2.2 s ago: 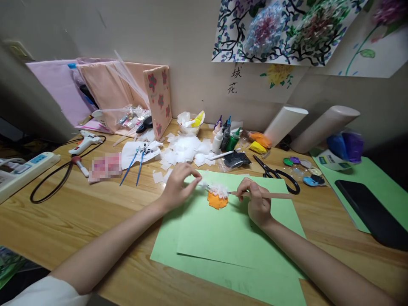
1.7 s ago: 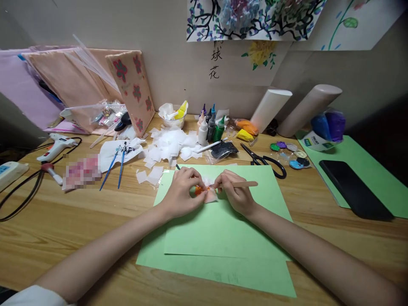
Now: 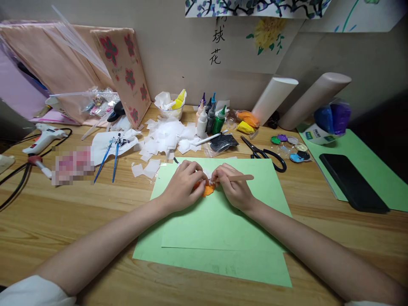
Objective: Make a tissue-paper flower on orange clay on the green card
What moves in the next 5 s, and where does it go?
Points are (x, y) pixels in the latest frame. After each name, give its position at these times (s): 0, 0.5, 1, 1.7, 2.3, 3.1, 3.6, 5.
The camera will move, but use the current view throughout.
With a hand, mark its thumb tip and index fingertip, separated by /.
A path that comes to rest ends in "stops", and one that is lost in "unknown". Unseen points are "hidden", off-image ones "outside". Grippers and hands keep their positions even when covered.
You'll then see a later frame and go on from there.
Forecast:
wooden sculpting tool: (234, 178) (236, 183) (237, 179) (246, 178) (236, 185) (244, 194) (233, 184) (232, 190)
white tissue square: hidden hidden hidden (167, 157) (211, 196) (208, 187) (205, 180) hidden
left hand: (204, 182)/(206, 183) (204, 182)/(206, 184) (203, 181)/(207, 184) (170, 159)/(167, 163) (201, 210)/(215, 205) (199, 191)/(208, 185) (197, 187)/(201, 189) (197, 188)/(201, 191)
right hand: (217, 170)/(214, 184) (220, 172)/(214, 186) (220, 170)/(216, 184) (232, 166)/(222, 182) (216, 177)/(214, 190) (226, 181)/(217, 193) (214, 176)/(212, 188) (213, 182)/(211, 192)

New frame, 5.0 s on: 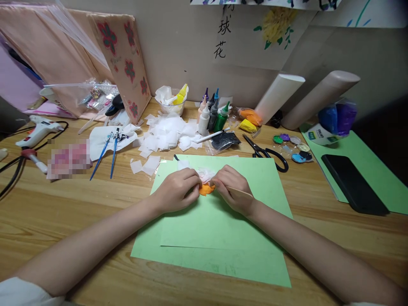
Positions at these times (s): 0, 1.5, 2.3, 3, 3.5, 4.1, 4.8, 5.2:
wooden sculpting tool: (235, 190) (245, 178) (241, 182) (245, 182) (234, 182) (239, 184) stops
white tissue square: (183, 165) (183, 169) (202, 192) (207, 185) (207, 180) hidden hidden hidden
left hand: (198, 186)/(202, 189) (184, 174)/(181, 168) (200, 192)/(200, 193) (202, 179)/(201, 181) (201, 174)/(199, 178) (198, 171)/(195, 178) (168, 162)/(165, 162) (150, 168)/(148, 171)
right hand: (215, 181)/(212, 191) (231, 167)/(221, 184) (223, 173)/(216, 189) (226, 171)/(218, 186) (217, 173)/(212, 186) (222, 173)/(215, 187) (226, 177)/(217, 190) (225, 176)/(217, 190)

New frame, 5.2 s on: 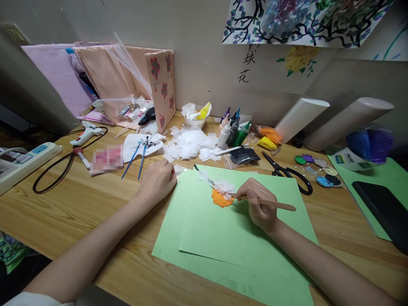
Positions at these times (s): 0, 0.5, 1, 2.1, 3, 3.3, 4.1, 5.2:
wooden sculpting tool: (263, 201) (262, 207) (242, 201) (258, 211) (250, 206) (250, 202) (253, 204) (265, 212)
white tissue square: (178, 170) (215, 191) (220, 194) (221, 195) (220, 190) (219, 192) hidden hidden
left hand: (173, 173)/(171, 176) (211, 189)/(209, 193) (218, 198)/(217, 196) (219, 186)/(219, 188) (213, 179)/(213, 184) (221, 193)/(218, 189) (216, 186)/(216, 187) (199, 172)/(195, 171)
right hand: (248, 189)/(238, 201) (241, 189)/(231, 187) (226, 200)/(227, 199) (244, 196)/(234, 206) (233, 191)/(233, 205) (236, 190)/(235, 205) (240, 191)/(236, 207) (249, 195)/(243, 212)

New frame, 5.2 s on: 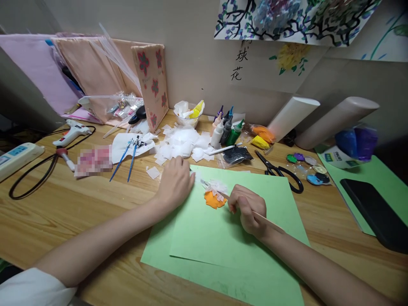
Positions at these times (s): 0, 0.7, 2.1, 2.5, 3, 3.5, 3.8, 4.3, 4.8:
wooden sculpting tool: (256, 214) (249, 218) (242, 213) (240, 207) (239, 210) (240, 205) (240, 207) (245, 212) (251, 219)
white tissue square: hidden (195, 177) (210, 194) (211, 192) (212, 191) hidden hidden hidden hidden
left hand: (192, 173)/(188, 172) (187, 175)/(183, 181) (207, 191)/(203, 194) (209, 187)/(204, 190) (208, 186)/(205, 189) (209, 187)/(204, 189) (208, 187)/(204, 189) (174, 175)/(172, 173) (151, 169)/(149, 171)
right hand: (240, 197)/(235, 214) (235, 205)/(230, 219) (226, 199)/(223, 212) (223, 193)/(224, 209) (223, 197)/(223, 211) (223, 191)/(224, 208) (224, 193)/(224, 208) (230, 198)/(227, 214) (238, 203)/(233, 219)

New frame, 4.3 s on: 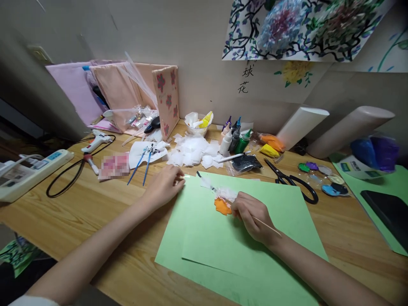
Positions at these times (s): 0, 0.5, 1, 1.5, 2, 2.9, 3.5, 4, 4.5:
wooden sculpting tool: (255, 218) (262, 225) (264, 227) (246, 222) (251, 213) (249, 214) (248, 217) (253, 218) (261, 220)
white tissue square: (166, 179) (163, 181) (169, 175) (219, 221) (224, 200) (223, 194) hidden hidden hidden
left hand: (186, 180)/(184, 179) (164, 175)/(162, 177) (168, 172)/(166, 174) (216, 211)/(213, 212) (219, 195)/(217, 195) (218, 188)/(216, 189) (217, 187)/(218, 187) (211, 180)/(215, 181) (207, 181)/(205, 177)
right hand: (240, 204)/(238, 220) (248, 209)/(243, 225) (250, 209)/(244, 226) (228, 208)/(230, 220) (236, 200)/(234, 213) (233, 200)/(234, 215) (232, 202)/(232, 216) (236, 202)/(236, 218) (244, 202)/(241, 219)

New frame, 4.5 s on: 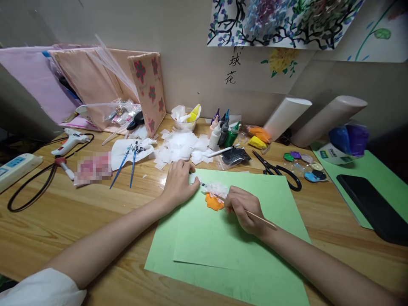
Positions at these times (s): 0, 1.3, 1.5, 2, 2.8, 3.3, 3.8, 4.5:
wooden sculpting tool: (251, 214) (251, 215) (252, 208) (249, 217) (253, 214) (261, 217) (256, 226) (247, 215)
white tissue square: (193, 178) (215, 202) (220, 206) (219, 200) hidden hidden hidden hidden
left hand: (196, 178)/(194, 174) (212, 194)/(209, 193) (217, 201)/(216, 201) (214, 193)/(215, 193) (203, 174)/(206, 178) (196, 175)/(193, 171) (197, 174)/(195, 176) (200, 173)/(198, 174)
right hand: (233, 198)/(231, 215) (235, 201)/(235, 220) (235, 193)/(234, 213) (233, 202)/(235, 219) (236, 197)/(236, 216) (245, 200)/(243, 220) (240, 211)/(240, 227) (230, 201)/(229, 216)

